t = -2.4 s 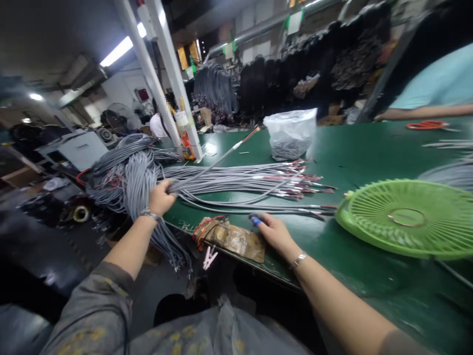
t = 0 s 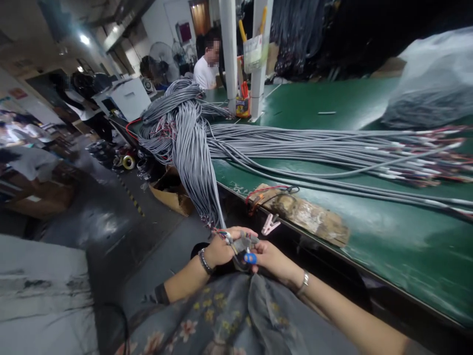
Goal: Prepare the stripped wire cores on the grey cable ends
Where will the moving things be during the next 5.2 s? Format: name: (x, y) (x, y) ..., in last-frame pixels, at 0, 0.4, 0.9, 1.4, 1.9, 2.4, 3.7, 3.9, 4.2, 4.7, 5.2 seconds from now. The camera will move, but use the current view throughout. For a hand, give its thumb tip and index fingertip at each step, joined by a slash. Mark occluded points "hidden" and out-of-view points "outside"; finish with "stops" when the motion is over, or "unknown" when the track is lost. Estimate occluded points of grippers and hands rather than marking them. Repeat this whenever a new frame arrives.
grey cable with stripped ends: (225, 233) (237, 242) (250, 251) (231, 241) (237, 241) (233, 238) (231, 235) stops
left hand: (251, 241)/(257, 241) (261, 244)/(258, 252) (256, 257)/(254, 259) (252, 243)/(247, 254) (258, 244)/(250, 256) (257, 238)/(250, 253) (253, 236)/(248, 251) (254, 238)/(248, 252) (250, 235)/(249, 249) (254, 238)/(248, 254) (250, 236)/(246, 250)
right hand: (243, 257)/(244, 257) (250, 255)/(244, 246) (268, 248)/(268, 252) (252, 243)/(254, 245) (255, 240)/(256, 241) (255, 238)/(258, 241) (255, 239)/(254, 239) (255, 236)/(254, 239) (254, 237)/(258, 242) (252, 236)/(253, 236) (257, 234)/(260, 240)

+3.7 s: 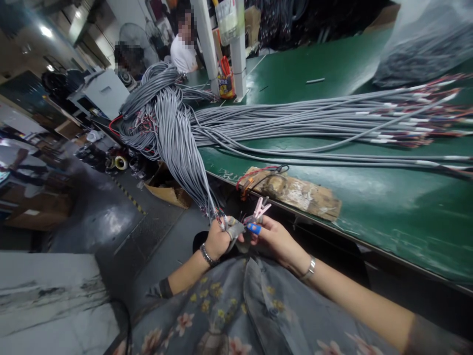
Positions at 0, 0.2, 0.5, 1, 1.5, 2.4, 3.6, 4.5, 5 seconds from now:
left hand: (245, 223)/(242, 238) (246, 224)/(243, 238) (243, 222)/(243, 235) (246, 224)/(242, 240) (243, 222)/(240, 237) (256, 228)/(252, 241) (257, 222)/(253, 239) (252, 224)/(251, 238) (253, 221)/(251, 237)
right hand: (247, 225)/(248, 224) (246, 222)/(247, 225) (246, 223)/(252, 228) (243, 222)/(246, 222) (248, 221)/(253, 225) (267, 199)/(255, 205) (266, 200)/(254, 207) stops

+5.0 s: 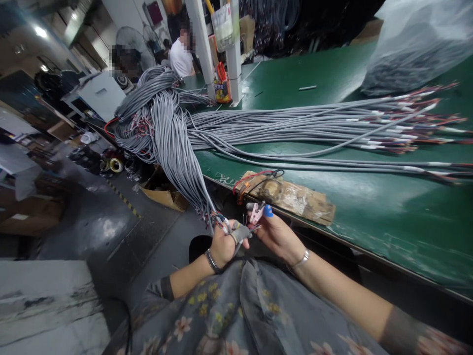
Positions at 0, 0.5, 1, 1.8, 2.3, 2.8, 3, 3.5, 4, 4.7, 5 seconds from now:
grey cable with stripped ends: (225, 229) (226, 233) (224, 229) (222, 232) (235, 242) (229, 234) (227, 234) (226, 234) (223, 233) (227, 228) (230, 229)
left hand: (249, 226)/(247, 242) (250, 230)/(247, 245) (247, 225)/(246, 242) (245, 229)/(243, 246) (254, 247)/(249, 254) (254, 235)/(248, 251) (251, 233)/(248, 249) (250, 232)/(246, 248) (247, 227)/(246, 246) (252, 229)/(253, 241) (255, 231)/(251, 245)
right hand: (264, 206)/(253, 213) (269, 204)/(254, 209) (268, 206)/(254, 214) (272, 210)/(253, 214) (244, 234)/(246, 237) (246, 232)/(247, 232) (246, 230)/(247, 232) (244, 228)/(246, 231) (244, 226)/(247, 231) (262, 211)/(254, 222) (264, 207)/(249, 210)

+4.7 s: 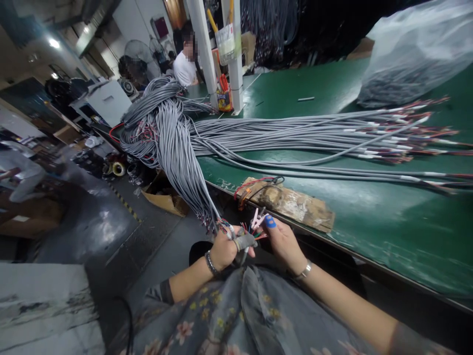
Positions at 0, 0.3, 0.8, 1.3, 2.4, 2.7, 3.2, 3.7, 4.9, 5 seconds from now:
grey cable with stripped ends: (228, 233) (232, 234) (228, 240) (229, 234) (226, 232) (228, 233) (233, 244) (224, 237) (232, 233) (231, 234)
left hand: (253, 235)/(254, 246) (256, 237)/(253, 251) (255, 240)/(251, 254) (255, 233)/(252, 247) (249, 231)/(249, 243) (251, 233)/(249, 247) (254, 243)/(250, 257) (249, 239)/(248, 252) stops
right hand: (263, 217)/(255, 227) (265, 212)/(250, 216) (267, 212)/(255, 218) (263, 213)/(249, 213) (261, 211)/(252, 215) (261, 211)/(253, 215) (252, 238)/(251, 241) (266, 223)/(253, 228) (268, 210)/(253, 218) (269, 208)/(254, 220)

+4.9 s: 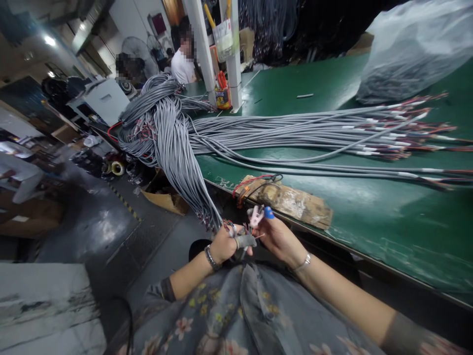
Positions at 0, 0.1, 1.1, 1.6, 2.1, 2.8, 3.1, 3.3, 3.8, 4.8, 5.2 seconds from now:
grey cable with stripped ends: (231, 231) (230, 233) (235, 238) (233, 242) (229, 238) (227, 237) (222, 234) (222, 234) (224, 235) (219, 233) (225, 231)
left hand: (256, 236)/(251, 248) (256, 238)/(250, 251) (258, 235)/(251, 249) (255, 243)/(250, 253) (253, 238)/(248, 252) (249, 235)/(246, 249) (245, 231)/(244, 247) (244, 231)/(244, 242) (248, 231)/(247, 241) (242, 234)/(244, 242) (250, 233)/(251, 244)
right hand: (266, 208)/(252, 216) (267, 206)/(253, 218) (263, 206)/(251, 213) (249, 236)/(249, 238) (247, 235)/(246, 234) (244, 230)/(248, 234) (251, 233)/(251, 237) (266, 217)/(252, 223) (261, 212)/(257, 220) (261, 210)/(252, 215) (265, 209)/(249, 216)

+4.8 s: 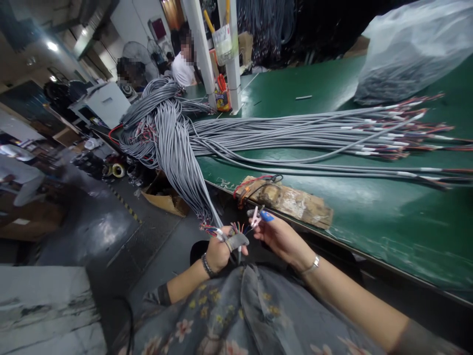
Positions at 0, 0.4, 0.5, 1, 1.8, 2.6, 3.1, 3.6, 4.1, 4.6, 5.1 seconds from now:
grey cable with stripped ends: (220, 234) (226, 232) (228, 232) (228, 238) (227, 233) (224, 235) (246, 246) (245, 250) (234, 244) (230, 241) (239, 244)
left hand: (243, 234)/(245, 243) (251, 234)/(253, 244) (253, 233)/(254, 245) (253, 237)/(251, 249) (252, 233)/(251, 246) (249, 236)/(247, 247) (258, 249)/(259, 244) (236, 242)/(242, 232) (254, 245)/(258, 242) (249, 232)/(253, 237) (253, 250)/(249, 255)
right hand: (261, 210)/(253, 216) (266, 209)/(250, 216) (265, 208)/(250, 214) (266, 206)/(251, 215) (266, 213)/(254, 212) (270, 213)/(258, 215) (263, 248)/(263, 251) (266, 253)/(261, 251) (253, 242)/(259, 252) (248, 244)/(254, 250) (246, 241)/(250, 241)

